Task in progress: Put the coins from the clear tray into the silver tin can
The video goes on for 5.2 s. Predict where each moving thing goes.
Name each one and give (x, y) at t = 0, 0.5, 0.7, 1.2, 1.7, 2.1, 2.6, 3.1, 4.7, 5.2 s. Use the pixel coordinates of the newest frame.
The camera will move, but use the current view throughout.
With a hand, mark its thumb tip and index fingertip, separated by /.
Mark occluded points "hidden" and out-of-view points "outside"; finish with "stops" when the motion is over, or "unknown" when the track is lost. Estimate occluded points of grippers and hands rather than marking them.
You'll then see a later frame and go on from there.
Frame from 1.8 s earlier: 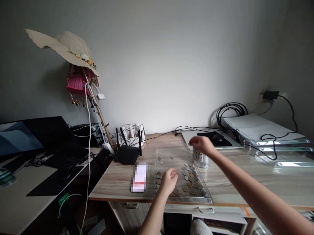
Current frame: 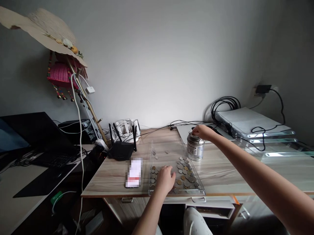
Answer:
silver coin: hidden hidden hidden (185, 160) (195, 133) (194, 133) hidden hidden hidden hidden
right hand: (194, 133)/(192, 134) (189, 142)/(187, 142) (188, 174)/(187, 174) (187, 160)/(187, 163) (198, 134)/(195, 135) (197, 134)/(194, 134) (179, 168)/(179, 165) (180, 164)/(177, 166) unknown

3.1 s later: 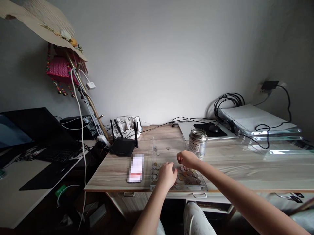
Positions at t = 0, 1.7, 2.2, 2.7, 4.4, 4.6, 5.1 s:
left hand: (175, 168)/(175, 166) (175, 169)/(175, 166) (175, 169)/(175, 167) (175, 169)/(175, 168) (168, 152)/(170, 152) (165, 149)/(167, 150) (162, 165)/(162, 164)

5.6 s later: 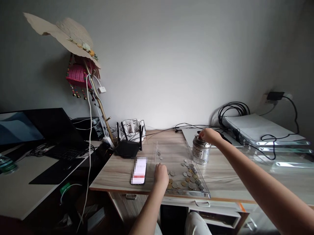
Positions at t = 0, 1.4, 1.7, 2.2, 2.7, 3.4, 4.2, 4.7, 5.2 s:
right hand: (201, 137)/(198, 137) (181, 157)/(180, 159) (201, 138)/(201, 139) (174, 168)/(173, 168) (173, 174)/(172, 175) (205, 138)/(201, 139) (193, 146)/(189, 146) (190, 176)/(187, 176) (181, 175)/(178, 175)

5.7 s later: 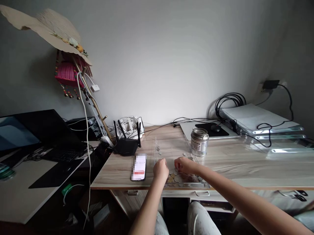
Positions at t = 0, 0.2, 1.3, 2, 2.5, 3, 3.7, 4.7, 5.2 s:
silver coin: hidden (177, 167) (199, 131) (199, 131) hidden hidden hidden hidden hidden
silver coin: hidden hidden hidden hidden (167, 160) (199, 131) hidden hidden hidden
left hand: (164, 165)/(166, 165) (164, 165)/(166, 165) (167, 164)/(169, 166) (167, 164)/(170, 166) (166, 161)/(165, 151) (169, 163)/(170, 161) (169, 165)/(170, 164) stops
right hand: (181, 170)/(176, 169) (181, 171)/(177, 169) (199, 131)/(198, 131) (200, 131)/(199, 132) (170, 161)/(166, 161) (200, 130)/(198, 130) unknown

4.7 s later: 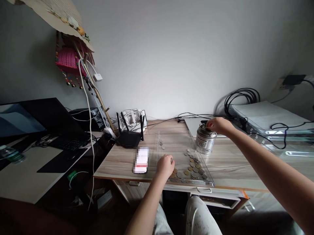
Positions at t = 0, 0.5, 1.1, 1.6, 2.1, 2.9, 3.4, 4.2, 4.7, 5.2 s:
silver coin: hidden (185, 153) (185, 149) (206, 129) hidden hidden hidden hidden hidden hidden
left hand: (173, 161)/(174, 160) (173, 161)/(173, 160) (173, 160)/(173, 160) (173, 161)/(174, 161) (176, 162)/(176, 163) (180, 177)/(181, 169) (180, 176)/(180, 174) (177, 169)/(178, 170) stops
right hand: (207, 128)/(207, 128) (186, 155)/(185, 154) (186, 147)/(185, 149) (207, 129)/(206, 128) (192, 143)/(190, 144) (197, 179)/(190, 175) (194, 178)/(194, 179) (211, 127)/(208, 128) (210, 126)/(208, 126) (209, 124)/(204, 125)

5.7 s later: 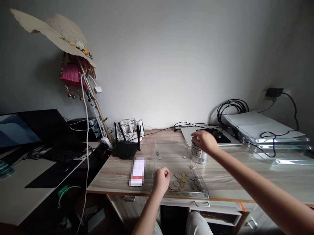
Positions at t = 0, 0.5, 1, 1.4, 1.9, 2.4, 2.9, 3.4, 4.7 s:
left hand: (168, 174)/(171, 175) (168, 171)/(168, 164) (169, 173)/(171, 170) (171, 179)/(173, 176) (173, 186)/(172, 179) (173, 184)/(173, 179) (174, 182)/(173, 177) (173, 181)/(173, 177) (174, 177)/(174, 179)
right hand: (193, 138)/(190, 138) (181, 153)/(176, 155) (204, 137)/(200, 137) (187, 170)/(186, 172) (184, 179)/(181, 178) (204, 134)/(202, 134) (194, 145)/(193, 146) (193, 183)/(189, 181) (202, 137)/(200, 137)

